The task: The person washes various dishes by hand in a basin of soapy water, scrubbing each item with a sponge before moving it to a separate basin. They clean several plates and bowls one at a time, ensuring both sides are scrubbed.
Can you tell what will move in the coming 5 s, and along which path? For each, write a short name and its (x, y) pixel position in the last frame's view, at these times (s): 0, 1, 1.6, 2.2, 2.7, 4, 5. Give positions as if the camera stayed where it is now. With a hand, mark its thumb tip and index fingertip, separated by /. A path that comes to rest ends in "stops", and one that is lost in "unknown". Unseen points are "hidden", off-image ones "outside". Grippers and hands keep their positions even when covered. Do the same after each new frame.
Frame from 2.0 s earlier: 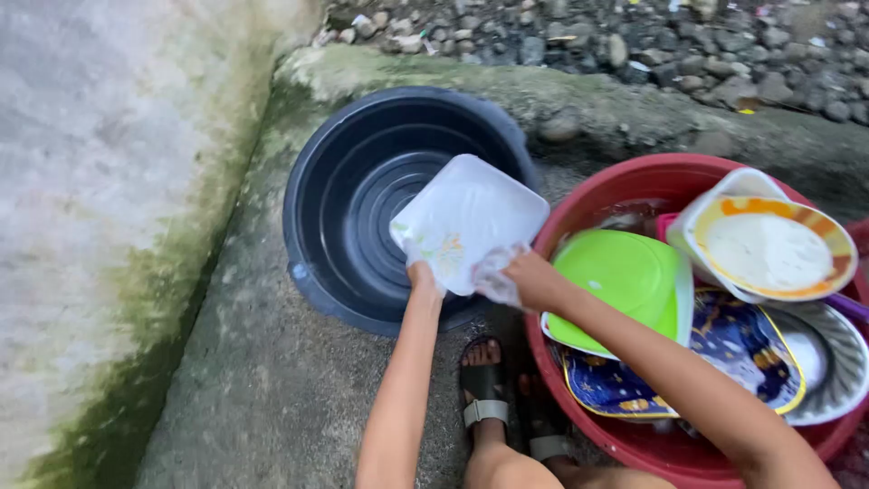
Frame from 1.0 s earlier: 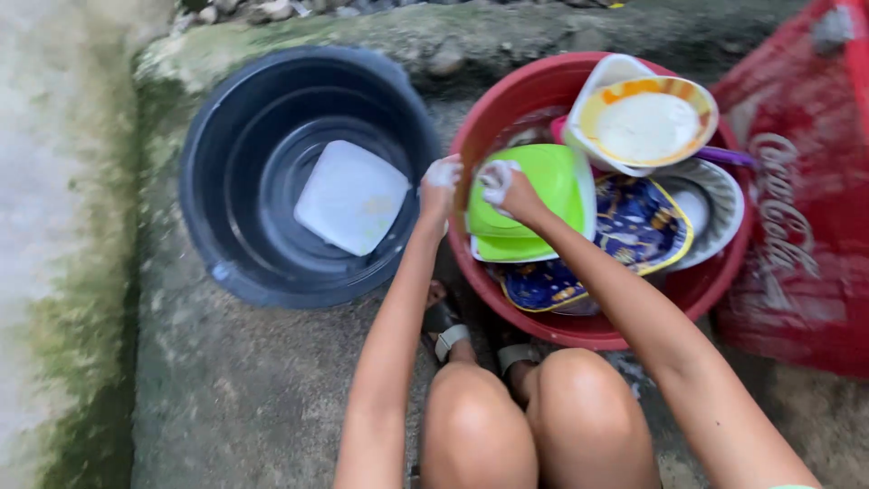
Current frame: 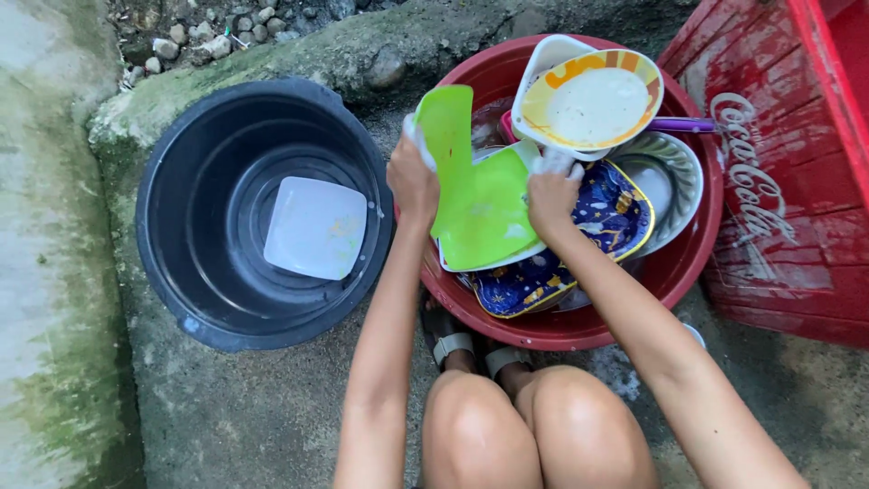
green square plastic plate: (447, 152) (402, 60) (404, 76) (395, 64) (412, 73) (415, 71) (406, 20)
soapy sponge: (551, 166) (475, 74) stops
left hand: (431, 136)/(415, 113) (407, 144)/(391, 121) (404, 136)/(397, 126) (424, 156)/(403, 125) (425, 109)/(423, 95) (421, 130)/(421, 99) (411, 151)/(410, 113)
right hand: (537, 185)/(541, 169) (496, 147)/(484, 142) (426, 145)/(427, 116) (499, 157)/(493, 161) (408, 96)/(406, 114) (400, 94)/(401, 123) (487, 161)/(474, 160)

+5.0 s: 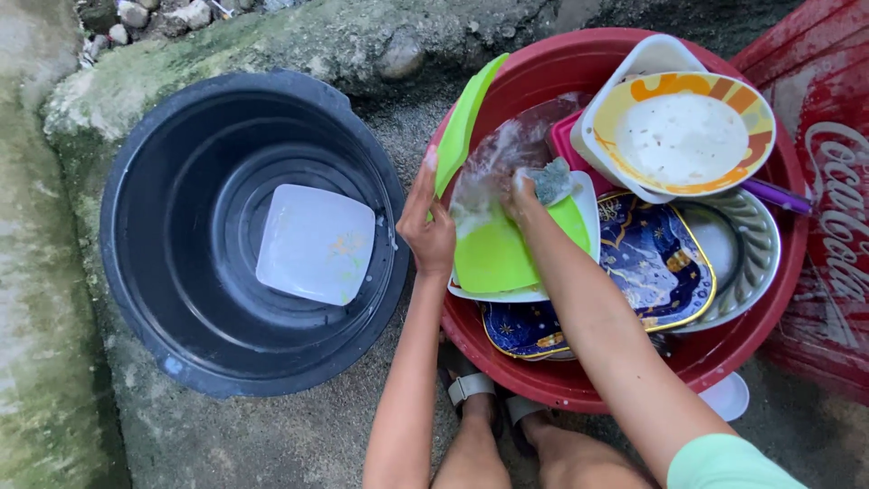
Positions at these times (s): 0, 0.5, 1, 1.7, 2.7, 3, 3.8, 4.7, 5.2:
green square plastic plate: (462, 125) (478, 151) (480, 154) (525, 208) (713, 261) (713, 270) (707, 295) (675, 286) (604, 238)
soapy sponge: (550, 182) (550, 182) (542, 174) (639, 164) (636, 300) (622, 253) (605, 216) (715, 188) (719, 295)
left hand: (431, 196)/(433, 156) (447, 147)/(438, 124) (454, 162)/(457, 111) (426, 177)/(439, 169) (529, 254)/(569, 232) (530, 257)/(567, 238) (533, 264)/(560, 243) (522, 238)/(540, 270) (447, 254)/(498, 265)
right hand: (510, 167)/(495, 165) (412, 142)/(427, 155) (535, 170)/(538, 154) (648, 97)/(616, 153) (599, 331)/(625, 287) (621, 261)/(649, 242) (586, 277)/(561, 222) (660, 242)/(655, 207) (707, 334)/(686, 285)

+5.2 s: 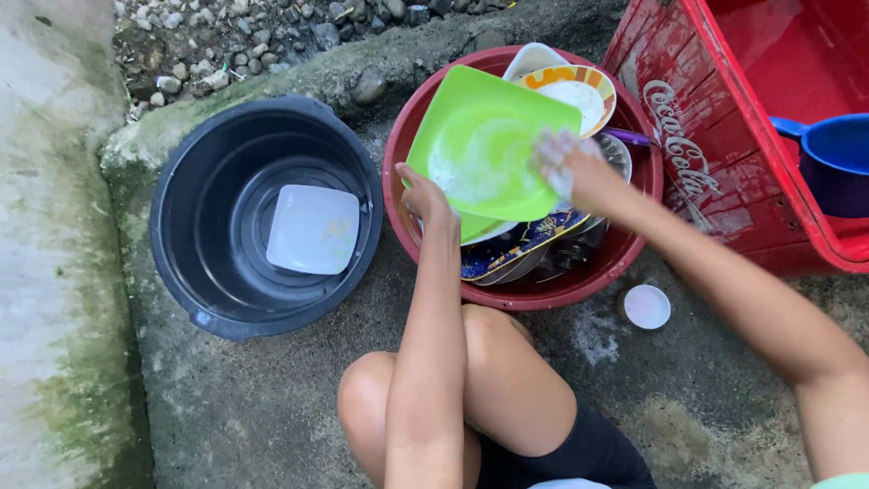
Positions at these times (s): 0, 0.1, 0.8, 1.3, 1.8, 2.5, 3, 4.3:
green square plastic plate: (492, 144) (494, 146) (575, 148) (563, 164) (548, 141) (531, 130) (538, 172) (544, 216)
soapy sponge: (554, 158) (544, 186) (532, 100) (514, 107) (478, 192) (511, 177) (560, 152) (524, 226)
left hand: (400, 162)/(435, 176) (399, 165)/(435, 177) (460, 133)/(489, 148) (452, 141)/(483, 144) (447, 147)/(479, 154) (423, 146)/(459, 149) (442, 154)/(468, 178) (469, 237)/(491, 229)
right hand: (548, 176)/(533, 152) (533, 205)/(522, 188) (530, 27)/(538, 92) (504, 51)/(530, 118) (475, 214)/(460, 192) (494, 195)/(488, 173) (542, 167)/(547, 144) (510, 245)/(500, 218)

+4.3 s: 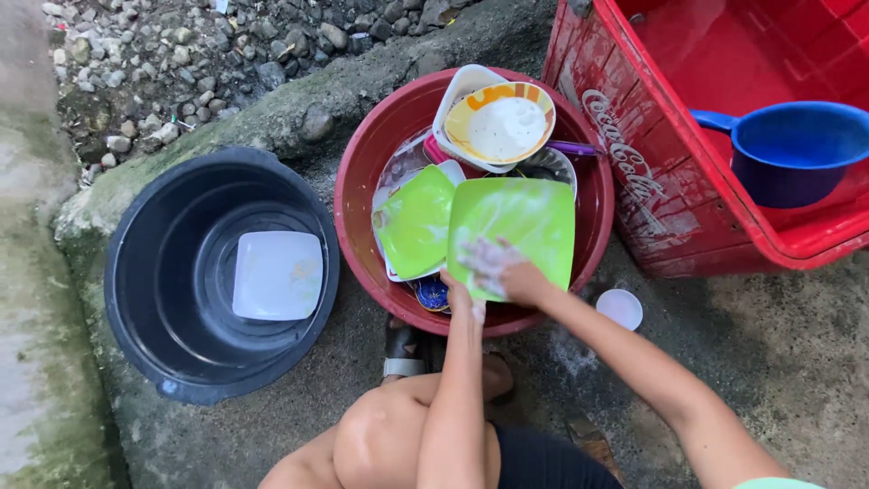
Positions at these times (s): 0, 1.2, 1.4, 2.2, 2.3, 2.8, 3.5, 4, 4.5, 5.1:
green square plastic plate: (512, 238) (539, 238) (498, 218) (539, 214) (538, 213) (495, 211) (561, 236) (556, 249) (573, 265) (489, 206)
soapy sponge: (486, 262) (521, 178) (554, 201) (512, 177) (508, 159) (547, 218) (511, 189) (507, 172) (496, 188) (546, 171)
left hand: (440, 269)/(462, 257) (459, 225)/(475, 233) (429, 236)/(452, 229) (446, 222)/(468, 221) (445, 222)/(468, 218) (413, 233)/(436, 224) (469, 223)/(488, 218) (474, 213)/(483, 232) (507, 242)/(510, 241) (425, 222)/(423, 210)
right hand: (475, 283)/(462, 256) (487, 194)/(499, 169) (526, 207)/(537, 178) (502, 137)/(502, 163) (506, 136)/(502, 167) (533, 253)/(520, 239) (493, 203)/(489, 177) (493, 173)/(504, 173) (487, 184)/(500, 188) (524, 171)/(530, 166)

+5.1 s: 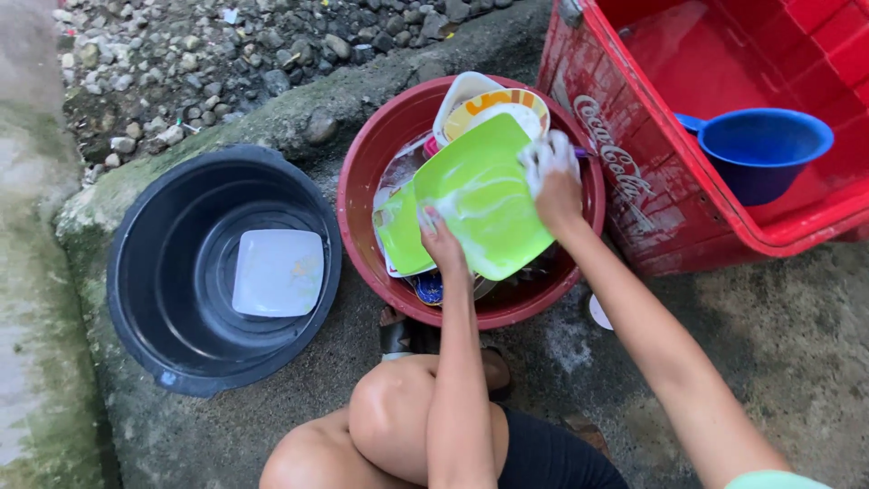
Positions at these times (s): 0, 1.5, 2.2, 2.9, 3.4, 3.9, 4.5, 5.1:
green square plastic plate: (492, 196) (523, 195) (525, 206) (528, 192) (538, 210) (535, 235) (484, 194) (521, 203)
soapy sponge: (546, 160) (497, 150) (503, 138) (478, 224) (509, 184) (509, 156) (539, 152) (517, 142)
left hand: (431, 209)/(428, 200) (431, 212)/(458, 201) (441, 210)/(460, 207) (437, 215)/(457, 206) (447, 212)/(464, 208) (468, 210)/(470, 204) (418, 196)/(427, 215) (443, 197)/(452, 228)
right hand: (525, 160)/(531, 156) (485, 158)/(483, 131) (510, 74)/(507, 124) (492, 244)/(495, 229) (519, 205)/(501, 179) (490, 157)/(510, 160) (525, 158)/(519, 129) (493, 150)/(493, 130)

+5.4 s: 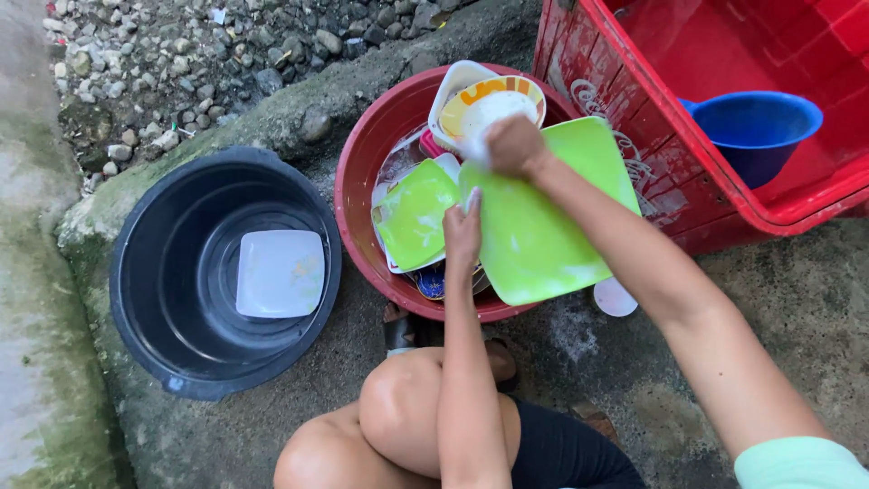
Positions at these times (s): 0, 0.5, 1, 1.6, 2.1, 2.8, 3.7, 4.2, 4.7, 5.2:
green square plastic plate: (550, 211) (512, 185) (513, 195) (549, 173) (545, 168) (521, 185) (585, 222) (578, 222) (572, 229) (569, 216)
soapy sponge: (485, 143) (515, 154) (523, 263) (507, 164) (539, 137) (562, 106) (658, 231) (592, 276) (593, 271) (626, 216)
left hand: (478, 192)/(486, 205) (430, 190)/(452, 212) (428, 205)/(444, 197) (465, 188)/(470, 177) (463, 185)/(468, 174) (461, 187)/(459, 178) (562, 213)/(556, 206) (574, 220)/(568, 219) (563, 235)/(558, 231) (553, 210)/(550, 213)
right hand: (471, 142)/(492, 143) (501, 163)/(489, 143) (502, 281)/(492, 264) (484, 174)/(478, 156) (534, 126)/(542, 114) (536, 116)/(525, 105) (636, 219)/(664, 220) (597, 285)/(593, 285) (599, 281)/(593, 276) (625, 213)/(627, 190)

